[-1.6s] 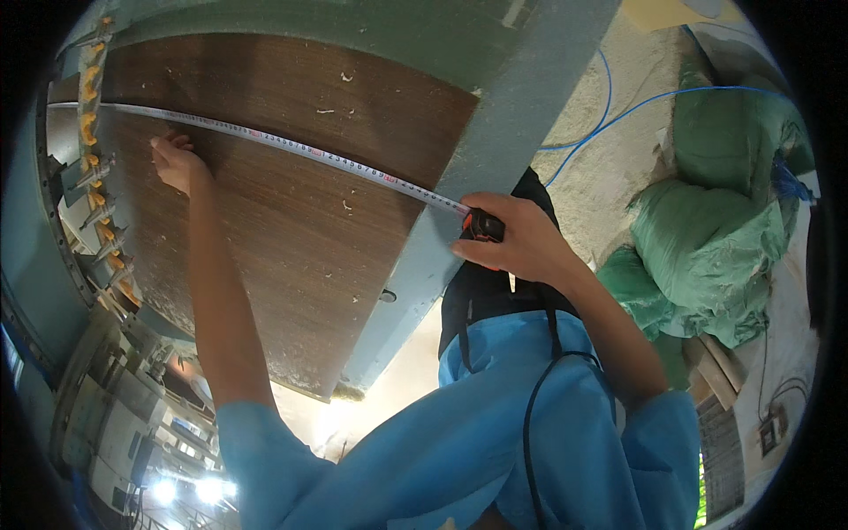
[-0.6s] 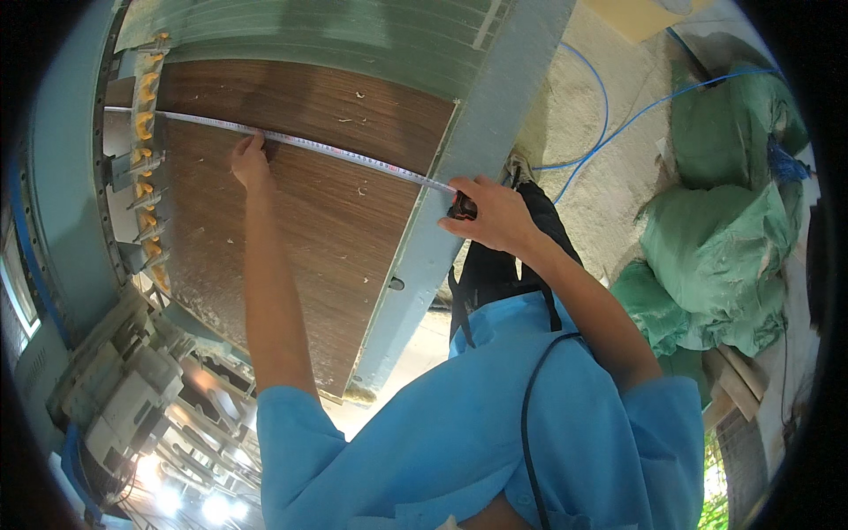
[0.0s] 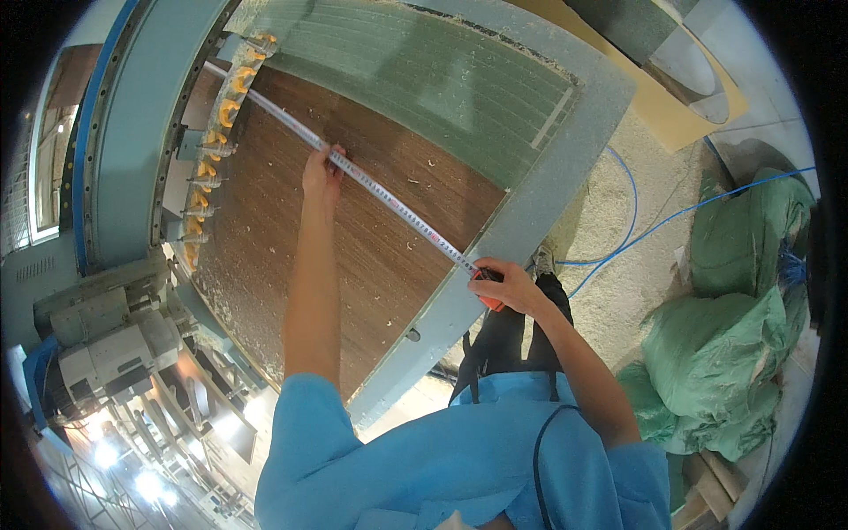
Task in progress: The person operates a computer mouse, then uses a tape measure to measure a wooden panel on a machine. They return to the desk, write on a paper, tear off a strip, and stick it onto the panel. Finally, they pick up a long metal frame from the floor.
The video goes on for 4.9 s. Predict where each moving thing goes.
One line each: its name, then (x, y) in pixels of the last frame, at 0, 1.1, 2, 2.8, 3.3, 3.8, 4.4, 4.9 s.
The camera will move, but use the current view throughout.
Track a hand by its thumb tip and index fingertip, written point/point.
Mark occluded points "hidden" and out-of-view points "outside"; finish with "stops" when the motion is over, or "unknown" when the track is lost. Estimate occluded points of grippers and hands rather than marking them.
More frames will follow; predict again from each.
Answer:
black and orange tape measure: (489, 288) (611, 336) (445, 481) (446, 515) outside outside stops
left hand: (326, 147)/(329, 148) (441, 181)/(453, 184) (435, 476)/(437, 460) (446, 516)/(451, 514) outside outside stops
right hand: (474, 288)/(475, 276) (601, 316)/(587, 319) (452, 479)/(427, 473) (370, 529)/(370, 526) (361, 489)/(360, 485) (352, 505)/(352, 503) outside outside

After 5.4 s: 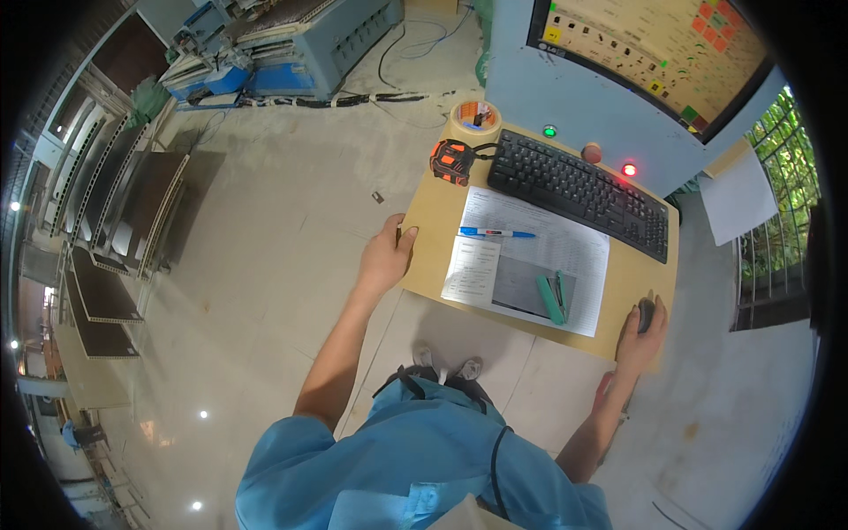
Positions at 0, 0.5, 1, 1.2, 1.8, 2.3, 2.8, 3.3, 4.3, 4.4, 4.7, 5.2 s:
blue and white pen: (497, 233) (497, 233) (497, 233) (497, 233) (497, 233) (497, 233) (497, 233) (497, 233) (497, 233) (497, 233) (497, 233) (553, 190)
left hand: (412, 228)/(405, 220) (414, 224)/(404, 219) (414, 220)/(404, 216) (413, 220)/(403, 215) (413, 221)/(403, 216) (416, 221)/(406, 218) (419, 223)/(409, 220) (418, 224)/(410, 218) (418, 224)/(407, 218) (418, 223)/(407, 218) (416, 223)/(405, 216) (456, 248)/(452, 217)
right hand: (638, 310)/(660, 297) (630, 313)/(646, 300) (627, 313)/(642, 301) (627, 314)/(642, 301) (629, 313)/(644, 302) (634, 311)/(654, 303) (648, 317)/(661, 312) (650, 318)/(661, 313) (651, 319)/(663, 315) (652, 318)/(664, 315) (578, 267)/(591, 252) (560, 227)/(558, 222)

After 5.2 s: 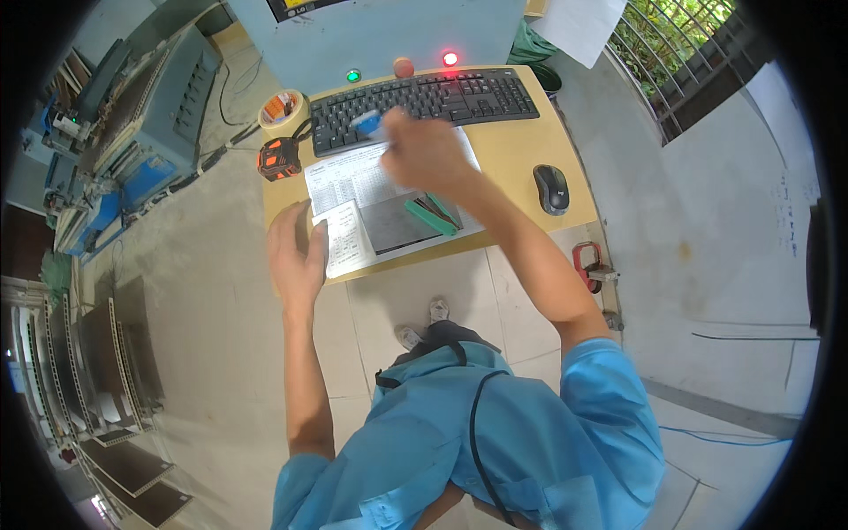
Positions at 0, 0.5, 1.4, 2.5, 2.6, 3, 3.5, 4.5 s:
blue and white pen: (372, 122) (489, 150) (486, 145) (453, 158) (447, 147) (413, 161) stops
left hand: (321, 229)/(303, 206) (339, 231)/(321, 207) (340, 230)/(322, 206) (343, 229)/(324, 206) (343, 229)/(324, 206) (326, 228)/(312, 209) (219, 289)/(215, 281) (219, 301)/(226, 305)
right hand: (405, 150)/(402, 146) (457, 150)/(460, 144) (457, 156)/(461, 154) (465, 147)/(463, 130) (463, 150)/(461, 134) (460, 155)/(458, 141) (430, 166)/(429, 149) (220, 114)/(231, 104)

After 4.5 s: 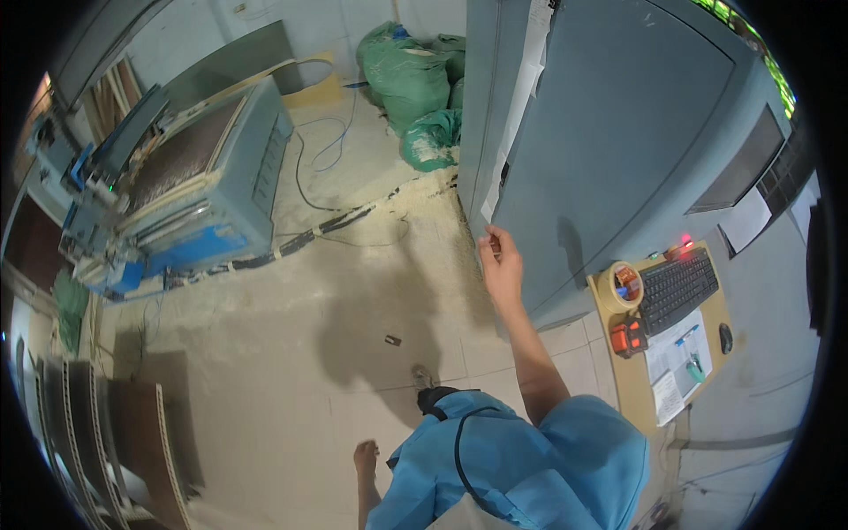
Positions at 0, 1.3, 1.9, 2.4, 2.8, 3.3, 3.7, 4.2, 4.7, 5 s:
long white strip of labels: (519, 106) (543, 137) (504, 139) (424, 155) (420, 165) (427, 174) (437, 164) (454, 169) (498, 121) (523, 119)
white printed label: hidden hidden hidden (358, 191) (339, 217) (337, 218) (350, 195) (350, 205) (374, 164) (326, 179)
left hand: (371, 438)/(374, 441) (270, 307)/(275, 312) (293, 280)/(296, 286) (346, 199)/(356, 188) (338, 215)/(346, 215) (336, 198)/(345, 203) (344, 198)/(351, 197) (346, 207)/(354, 204) (358, 206)/(358, 192) (315, 209)/(333, 224)
right hand: (483, 240)/(489, 229) (515, 128)/(528, 140) (451, 156)/(453, 161) (365, 187)/(364, 190) (366, 190)/(364, 193) (367, 193)/(366, 202) (347, 194)/(353, 183) (351, 200)/(353, 194) (391, 169)/(393, 176) (324, 202)/(321, 198)

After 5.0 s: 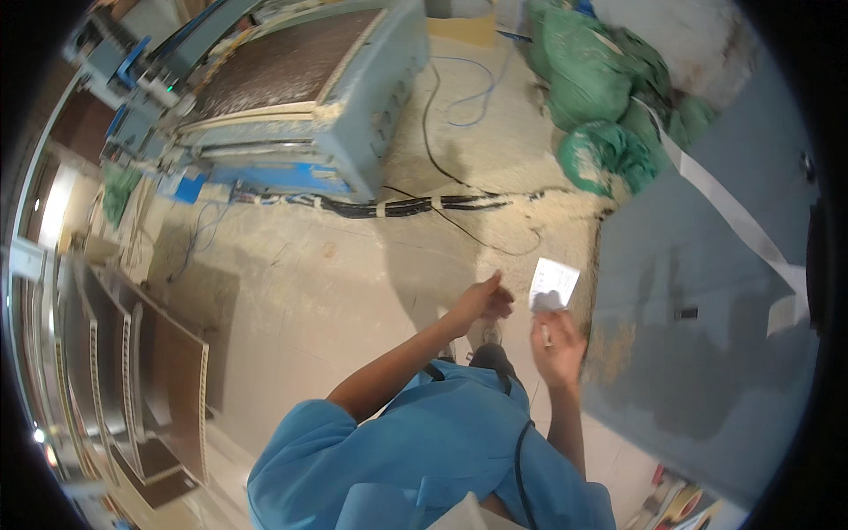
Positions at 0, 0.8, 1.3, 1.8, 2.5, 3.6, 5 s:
white printed label: (553, 285) (403, 380) (398, 367) (404, 322) (352, 196) (368, 41) (375, 17)
left hand: (498, 275)/(510, 298) (394, 377)/(395, 382) (394, 368)/(395, 373) (396, 324)/(392, 326) (343, 198)/(344, 201) (360, 42)/(361, 44) (367, 18)/(367, 20)
right hand: (538, 321)/(539, 318) (459, 334)/(462, 327) (502, 318)/(506, 313) (513, 257)/(516, 264) (403, 108)/(404, 106) (382, 14)/(381, 11) (392, 12)/(395, 11)

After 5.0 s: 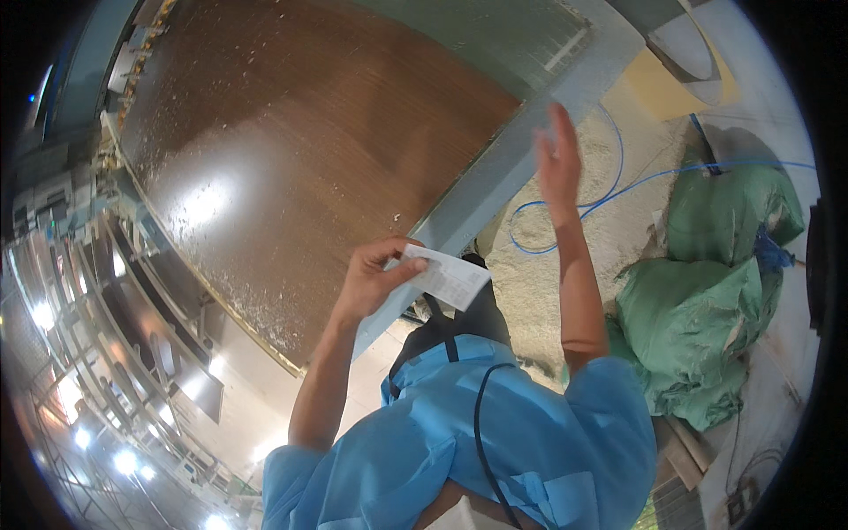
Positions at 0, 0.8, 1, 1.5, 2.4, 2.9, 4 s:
white printed label: (447, 277) (393, 360) (396, 365) (411, 372) (461, 156) (460, 88) (457, 90)
left hand: (423, 266)/(424, 258) (379, 353)/(381, 342) (389, 356)/(392, 344) (397, 359)/(399, 346) (417, 142)/(419, 140) (421, 89)/(411, 92) (420, 84)/(390, 74)
right hand: (538, 133)/(553, 111) (339, 358)/(315, 348) (386, 180)/(382, 140) (386, 379)/(358, 360) (487, 150)/(486, 152) (457, 110)/(461, 119) (459, 106)/(466, 116)

